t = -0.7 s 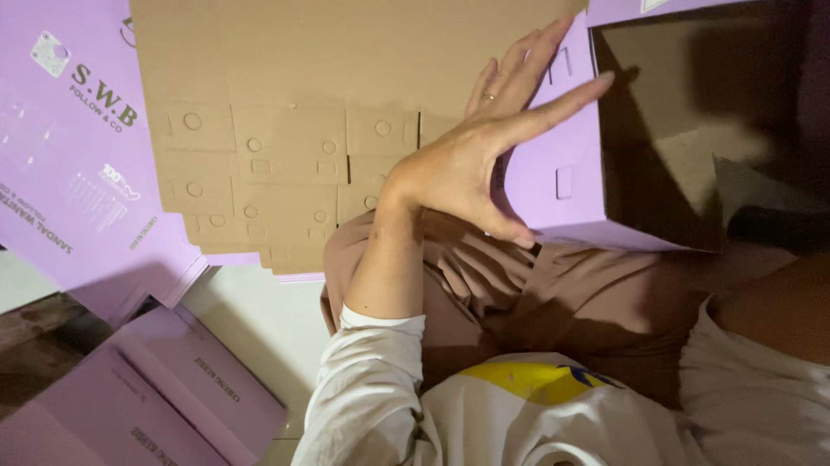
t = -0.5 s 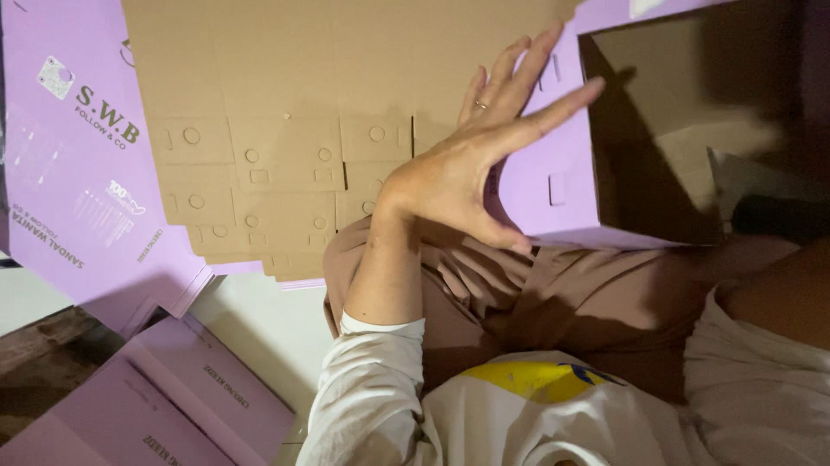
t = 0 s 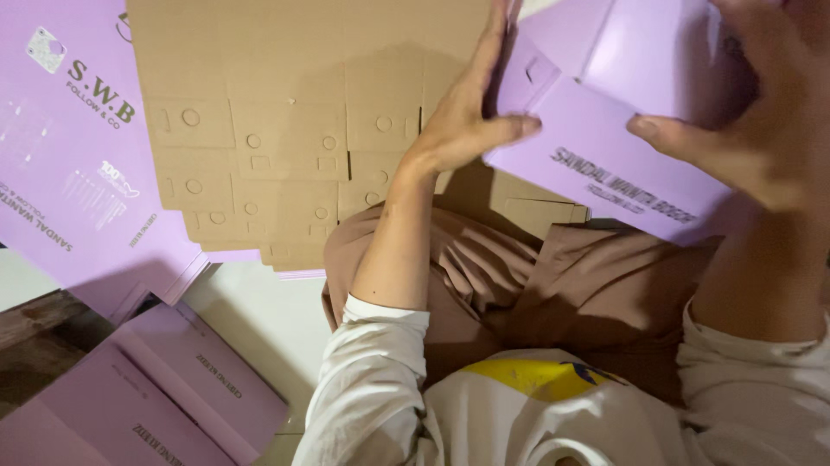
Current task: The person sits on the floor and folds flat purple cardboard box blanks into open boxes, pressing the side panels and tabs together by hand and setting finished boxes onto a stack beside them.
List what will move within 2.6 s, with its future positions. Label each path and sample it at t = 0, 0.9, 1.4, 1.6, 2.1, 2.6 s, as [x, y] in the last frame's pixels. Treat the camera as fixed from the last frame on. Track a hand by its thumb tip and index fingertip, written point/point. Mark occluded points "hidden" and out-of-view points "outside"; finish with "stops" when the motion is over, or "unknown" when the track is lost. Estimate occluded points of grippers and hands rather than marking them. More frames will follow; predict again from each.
assembled purple shoe box: [635, 110] [608, 76] [626, 65] [624, 61] [597, 49] [595, 24]
left hand: [530, 130]/outside [458, 69]/[450, 14] [519, 46]/outside [509, 38]/outside [495, 46]/outside [459, 41]/[439, 18]
right hand: [637, 133]/[676, 11] [532, 134]/[534, 82] [536, 112]/[540, 83] [613, 57]/[657, 3] [634, 55]/[676, 16] [721, 38]/[718, 34]

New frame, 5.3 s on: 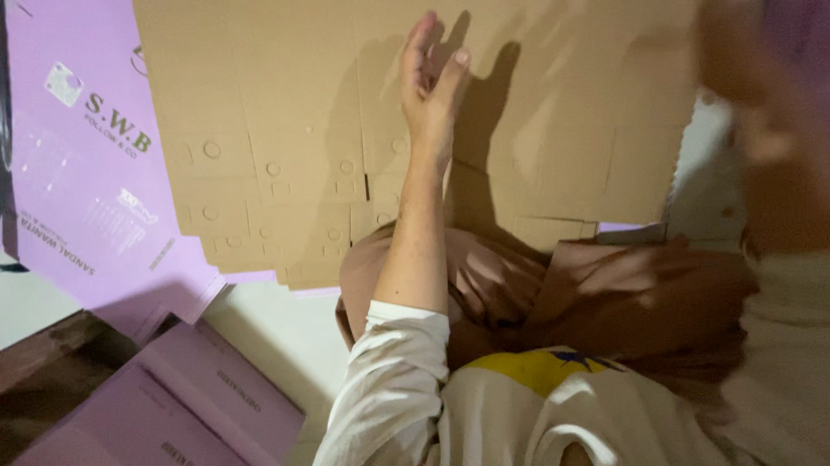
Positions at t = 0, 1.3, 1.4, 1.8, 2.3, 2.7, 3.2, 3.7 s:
flat brown and purple cardboard box blank: [396, 78] [398, 78] [388, 57] [463, 21] [495, 14] [436, 34] [435, 31] [584, 85]
left hand: [463, 57]/[428, 17] [496, 99]/[470, 29] [495, 78]/[436, 15] [449, 51]/[411, 28] [445, 51]/[445, 22] [357, 55]/[340, 34] [296, 71]/[284, 35] [418, 45]/[397, 18]
right hand: [614, 78]/outside [568, 90]/[582, 98] [569, 80]/[575, 84] [548, 92]/[551, 97] [531, 140]/[528, 95] [712, 9]/outside outside [770, 15]/outside

